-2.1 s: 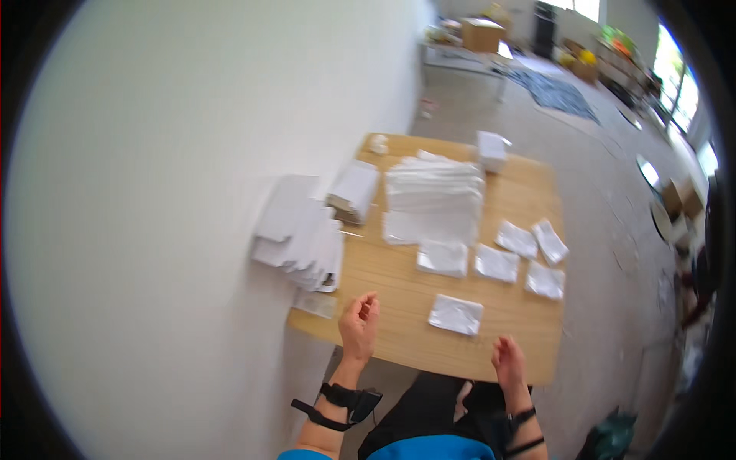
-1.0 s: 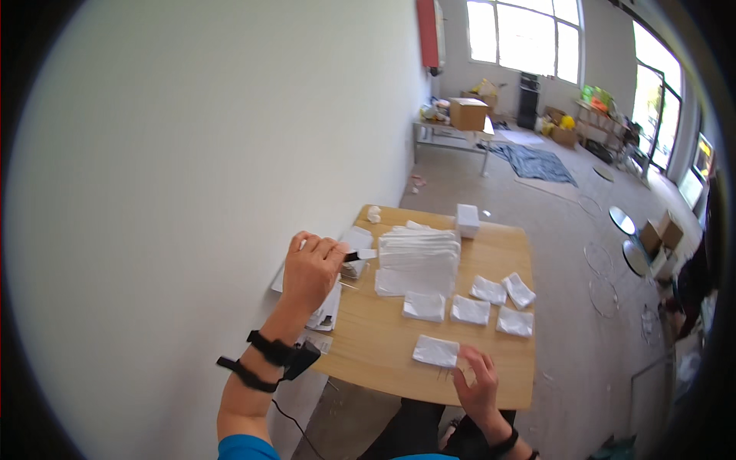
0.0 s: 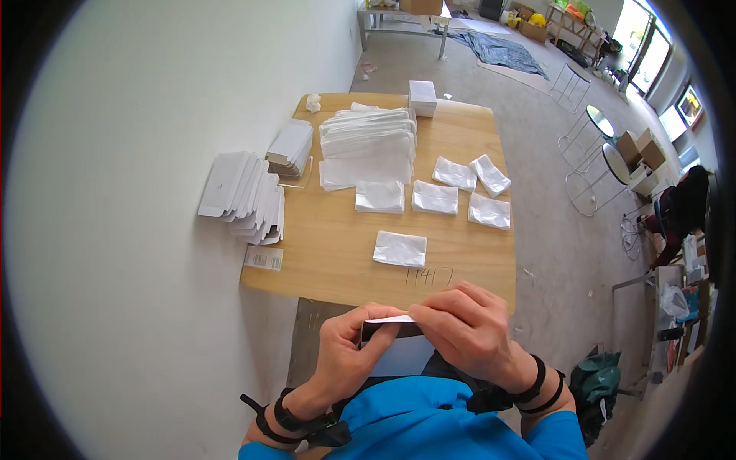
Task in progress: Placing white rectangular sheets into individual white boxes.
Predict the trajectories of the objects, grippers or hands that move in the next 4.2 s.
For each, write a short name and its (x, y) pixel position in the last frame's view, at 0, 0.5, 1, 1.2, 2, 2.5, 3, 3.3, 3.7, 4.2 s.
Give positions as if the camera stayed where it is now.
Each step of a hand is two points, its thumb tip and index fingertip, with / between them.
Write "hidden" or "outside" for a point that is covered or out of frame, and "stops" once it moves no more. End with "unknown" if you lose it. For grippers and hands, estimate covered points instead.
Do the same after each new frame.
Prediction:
small white cardboard box: (397, 345) (403, 360) (398, 341) (393, 321) (379, 321) (337, 275) (323, 269) stops
left hand: (396, 325)/(403, 315) (396, 348)/(403, 335) (408, 348)/(383, 301) (411, 341)/(359, 289) (387, 347)/(354, 291) (340, 299)/(319, 258) (380, 255)/(363, 245) (383, 258)/(372, 253) (388, 255)/(379, 255) (376, 255)/(379, 252)
right hand: (428, 323)/(419, 307) (426, 357)/(423, 335) (422, 320)/(428, 319) (413, 307)/(416, 307) (411, 338)/(414, 329) (431, 264)/(434, 267) (418, 259)/(426, 261) (417, 260)/(423, 262) (417, 260)/(421, 262) (418, 266)/(424, 262)

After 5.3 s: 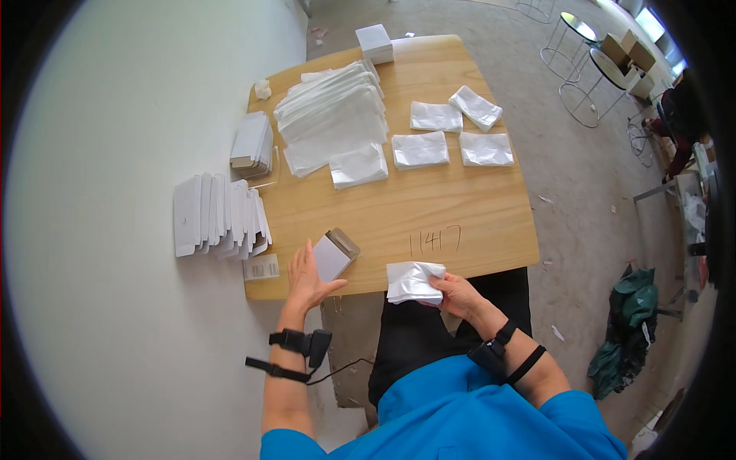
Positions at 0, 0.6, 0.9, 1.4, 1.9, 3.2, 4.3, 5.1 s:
small white cardboard box: (331, 256) (344, 260) (334, 274) (334, 274) (334, 274) (334, 274) (363, 275) (364, 275)
bundle of folded white sheets: (415, 283) (446, 262) (445, 269) (436, 291) (423, 299) (424, 301) (434, 273) (414, 282)
left hand: (344, 279)/(313, 245) (355, 280)/(325, 246) (395, 265)/(386, 259) (417, 288)/(424, 285) (405, 298)/(409, 293) (403, 294)/(410, 297) (359, 298)/(361, 254) (359, 299)/(366, 252)
right hand: (429, 276)/(419, 275) (463, 260)/(458, 260) (459, 263)/(451, 263) (450, 285)/(441, 283) (448, 296)/(441, 295) (448, 299)/(444, 299) (457, 277)/(451, 274) (433, 282)/(428, 280)

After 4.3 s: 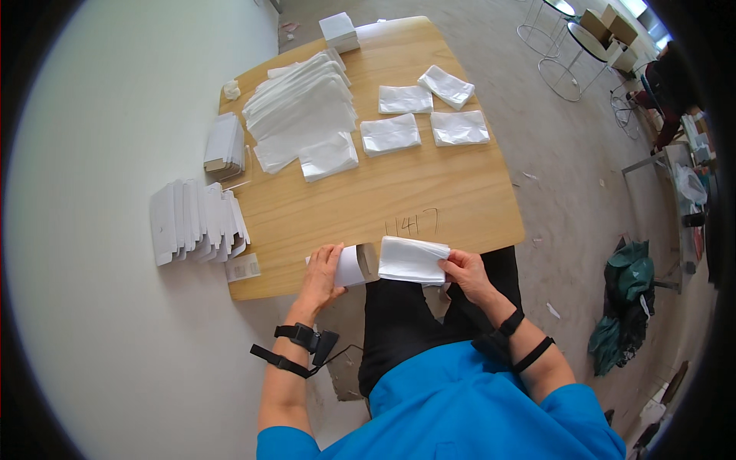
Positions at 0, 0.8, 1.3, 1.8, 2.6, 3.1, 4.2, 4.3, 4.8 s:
small white cardboard box: (343, 267) (343, 267) (338, 266) (337, 268) (355, 267) (362, 270) (377, 275) stops
bundle of folded white sheets: (413, 260) (390, 270) (389, 271) (387, 271) (390, 270) (396, 266) (407, 265) stops
left hand: (342, 290)/(340, 245) (343, 291)/(345, 243) (369, 285)/(369, 262) (364, 292)/(350, 251) (359, 290)/(357, 247) (365, 293)/(362, 247) (384, 296)/(371, 252) (385, 297)/(371, 253) (386, 302)/(374, 257)
right hand: (440, 262)/(434, 258) (416, 269)/(411, 267) (412, 271)/(408, 271) (411, 269)/(408, 269) (399, 267)/(397, 266) (407, 261)/(405, 259) (413, 259)/(410, 259) (413, 260)/(410, 260) (410, 267)/(408, 264)

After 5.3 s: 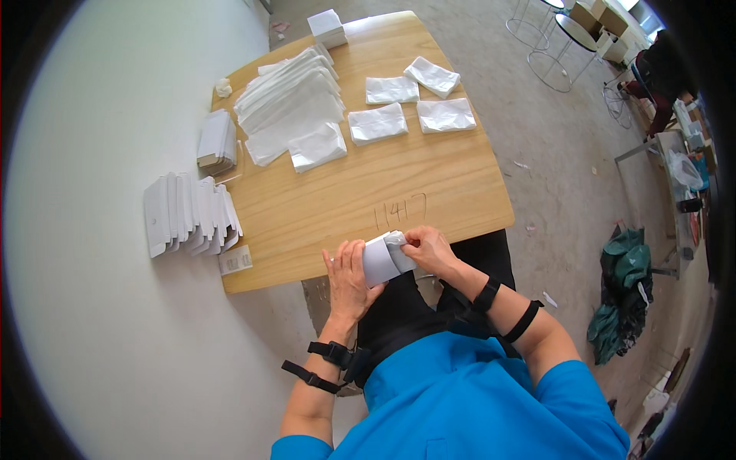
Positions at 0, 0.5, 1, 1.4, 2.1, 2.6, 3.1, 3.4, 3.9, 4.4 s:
small white cardboard box: (370, 262) (360, 239) (362, 247) (376, 227) (361, 247) (347, 247) (347, 247) (347, 246) (359, 245) hidden
bundle of folded white sheets: (397, 250) (371, 246) (372, 272) (392, 217) (388, 239) stops
left hand: (383, 283)/(363, 243) (392, 238)/(343, 228) (403, 237)/(337, 241) (408, 238)/(354, 209) (363, 264)/(355, 225) (406, 271)/(379, 242) (387, 265)/(373, 238) (384, 257)/(376, 227) (358, 267)/(350, 218) unknown
right hand: (402, 248)/(401, 245) (394, 260)/(388, 244) (397, 280)/(393, 269) (404, 213)/(408, 198) (386, 238)/(395, 230) stops

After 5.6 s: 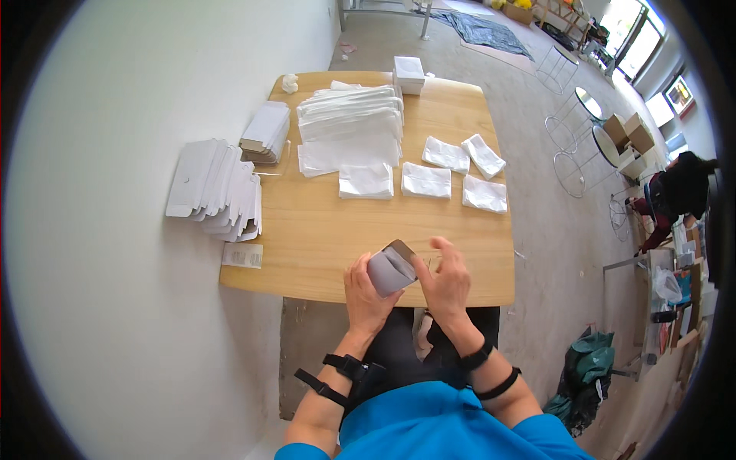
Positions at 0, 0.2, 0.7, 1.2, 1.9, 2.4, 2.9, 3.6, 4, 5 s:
small white cardboard box: (390, 270) (403, 268) (399, 274) (420, 357) (438, 393) stops
bundle of folded white sheets: (398, 262) (405, 264) (412, 298) (419, 338) (439, 371) hidden hidden hidden hidden hidden
left hand: (397, 291)/(373, 255) (407, 285)/(369, 254) (386, 283)/(383, 267) (402, 358)/(388, 331) (415, 374)/(420, 363) (420, 380)/(425, 368) (420, 379)/(425, 371) (417, 379)/(422, 373) (417, 388)/(423, 379) (417, 386)/(423, 376)
right hand: (416, 261)/(436, 242) (407, 286)/(418, 261) (410, 279)/(413, 260) (435, 356)/(451, 323) (454, 374)/(457, 358) (454, 377)/(452, 367) (455, 374)/(451, 369) (453, 374)/(449, 370) (452, 382)/(450, 374) (454, 383)/(454, 373)

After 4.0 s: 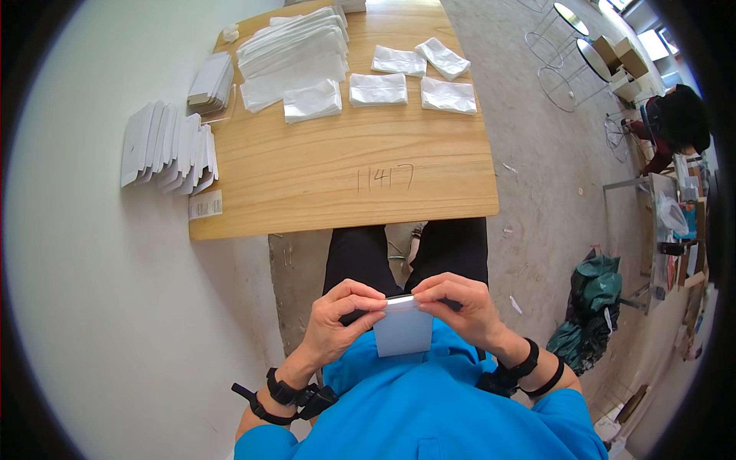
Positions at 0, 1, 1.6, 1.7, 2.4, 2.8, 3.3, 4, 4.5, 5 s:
small white cardboard box: (403, 327) (401, 325) (401, 327) (401, 327) (399, 329) (386, 290) (299, 211) (247, 187) stops
small white cardboard box: (137, 144) (137, 144) (137, 144) (137, 144) (137, 144) (137, 144) (137, 144) (134, 149) (254, 194) (329, 263)
left hand: (381, 318)/(386, 307) (383, 316)/(386, 303) (385, 315)/(387, 307) (385, 314)/(387, 306) (387, 313)/(393, 301) (354, 276)/(357, 263) (277, 217)/(286, 209) (135, 178)/(142, 186) (230, 214)/(227, 216) (321, 246)/(321, 236)
right hand: (422, 309)/(418, 300) (424, 311)/(422, 298) (421, 314)/(418, 304) (422, 312)/(418, 302) (417, 309)/(409, 301) (408, 271)/(385, 281) (301, 218)/(308, 205) (307, 226)/(306, 214) (273, 213)/(266, 186) (357, 235)/(353, 222)

